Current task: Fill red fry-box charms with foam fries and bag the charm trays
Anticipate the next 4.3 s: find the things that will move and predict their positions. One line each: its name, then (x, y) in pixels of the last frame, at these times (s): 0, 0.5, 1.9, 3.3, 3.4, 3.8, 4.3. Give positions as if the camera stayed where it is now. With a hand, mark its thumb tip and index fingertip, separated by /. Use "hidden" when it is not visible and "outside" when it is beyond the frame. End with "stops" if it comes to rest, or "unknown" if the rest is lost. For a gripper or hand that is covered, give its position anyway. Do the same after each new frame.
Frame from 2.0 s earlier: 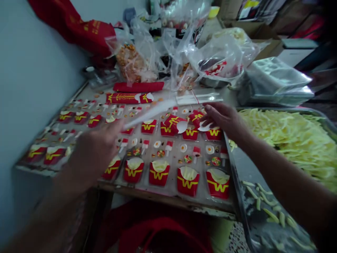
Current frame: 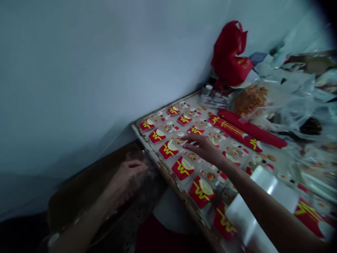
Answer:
clear tray with red fry-box charm: (152, 122) (150, 124) (158, 146) (193, 145) (192, 146) (198, 150) (194, 151)
clear plastic bag: (140, 176) (119, 153) (120, 174) (176, 142) (176, 142) (188, 145) (190, 147)
left hand: (148, 168)/(146, 170) (128, 149)/(120, 151) (141, 151)/(143, 148) (179, 147)/(182, 144) (179, 146)/(180, 146) (185, 138)/(184, 139) (193, 146)/(193, 148)
right hand: (182, 149)/(180, 143) (154, 131)/(142, 119) (162, 155)/(145, 141) (183, 151)/(193, 138) (184, 156)/(196, 136) (200, 167)/(208, 154) (195, 165)/(203, 150)

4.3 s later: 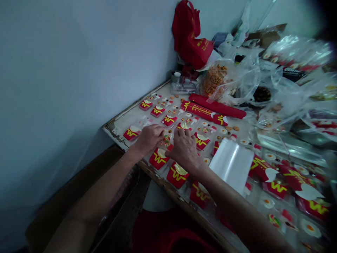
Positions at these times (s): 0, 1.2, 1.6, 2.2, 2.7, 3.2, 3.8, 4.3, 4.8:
clear tray with red fry-box charm: (164, 139) (158, 139) (159, 139) (154, 138) (155, 136) (153, 139) (141, 146) (124, 148) (121, 135)
clear plastic bag: (160, 136) (156, 138) (156, 138) (152, 137) (153, 136) (152, 138) (141, 146) (124, 148) (121, 135)
left hand: (162, 135)/(163, 136) (159, 140)/(160, 140) (161, 141)/(162, 141) (161, 142)/(163, 140) (161, 142)/(163, 141) (157, 144)/(158, 143) (121, 168)/(120, 161) (121, 164)/(118, 137) unknown
right hand: (167, 152)/(172, 136) (175, 142)/(175, 145) (171, 154)/(169, 154) (162, 146)/(165, 147) (168, 148)/(166, 147) (169, 148)/(171, 150) (152, 152)/(155, 153) (131, 144)/(137, 145) (213, 111)/(213, 112)

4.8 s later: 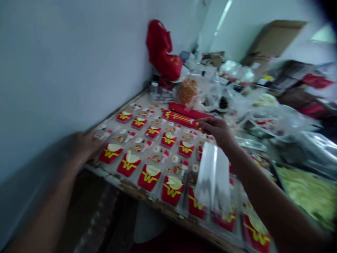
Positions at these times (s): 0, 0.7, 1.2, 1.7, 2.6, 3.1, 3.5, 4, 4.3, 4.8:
clear tray with red fry-box charm: (99, 159) (93, 142) stops
clear tray with red fry-box charm: (115, 148) (115, 148) (115, 148) (117, 147) (100, 149) (120, 161) (141, 157) (153, 161) (157, 162) (162, 164)
clear plastic bag: (99, 159) (92, 143) stops
clear plastic bag: hidden hidden (175, 191) (76, 206) (63, 222) (57, 234) (80, 234) (107, 217) (110, 216) (126, 206)
right hand: (200, 123)/(199, 123) (239, 139)/(233, 134) (158, 149)/(157, 153) (124, 154)/(104, 147) (110, 157)/(84, 144) (122, 174)/(104, 156) (141, 170)/(131, 148) (155, 172)/(142, 153) (160, 173)/(143, 157) (164, 176)/(146, 157)

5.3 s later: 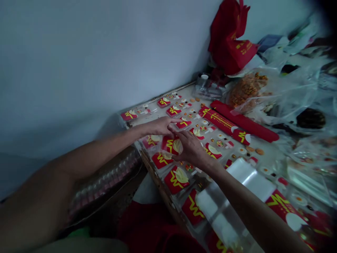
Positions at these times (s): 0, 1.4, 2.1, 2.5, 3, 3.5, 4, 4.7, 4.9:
clear tray with red fry-box charm: (178, 146) (176, 141) (147, 134) (149, 120) (148, 123) stops
clear tray with red fry-box charm: (158, 140) (158, 140) (158, 140) (158, 140) (158, 140) (158, 140) (157, 136) (174, 129) (181, 134)
clear plastic bag: (155, 143) (175, 141) (146, 134) (149, 120) (148, 123) stops
clear plastic bag: hidden hidden hidden hidden hidden (183, 191) (153, 182) (119, 171) (122, 179)
left hand: (173, 137)/(183, 124) (177, 136)/(178, 135) (179, 141)/(181, 141) (152, 129)/(151, 114) (238, 171)/(224, 161) (177, 156)/(178, 158) unknown
right hand: (174, 155)/(173, 132) (196, 148)/(208, 134) unknown

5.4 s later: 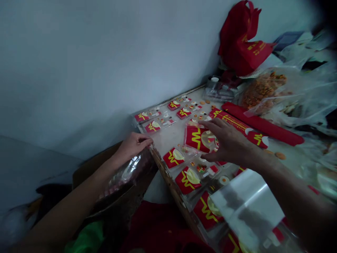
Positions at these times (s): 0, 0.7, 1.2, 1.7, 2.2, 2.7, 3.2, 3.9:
clear tray with red fry-box charm: (207, 141) (218, 138) (209, 144) (205, 147) (204, 160) (209, 161) (215, 164) (221, 162)
clear plastic bag: (129, 169) (156, 167) (163, 173) (160, 168) (153, 168) (161, 158) (182, 152) (194, 143)
left hand: (155, 142)/(154, 144) (179, 149)/(173, 150) (188, 158)/(180, 150) (185, 142)/(179, 143) (184, 150)/(184, 148) (199, 150)/(201, 146) (214, 152)/(227, 145) (211, 153)/(210, 153)
right hand: (202, 153)/(196, 122) (209, 148)/(213, 120) (203, 153)/(205, 128) (201, 158)/(203, 134) (203, 172)/(194, 146) (204, 171)/(205, 145) (206, 173)/(211, 148) (217, 176)/(226, 162)

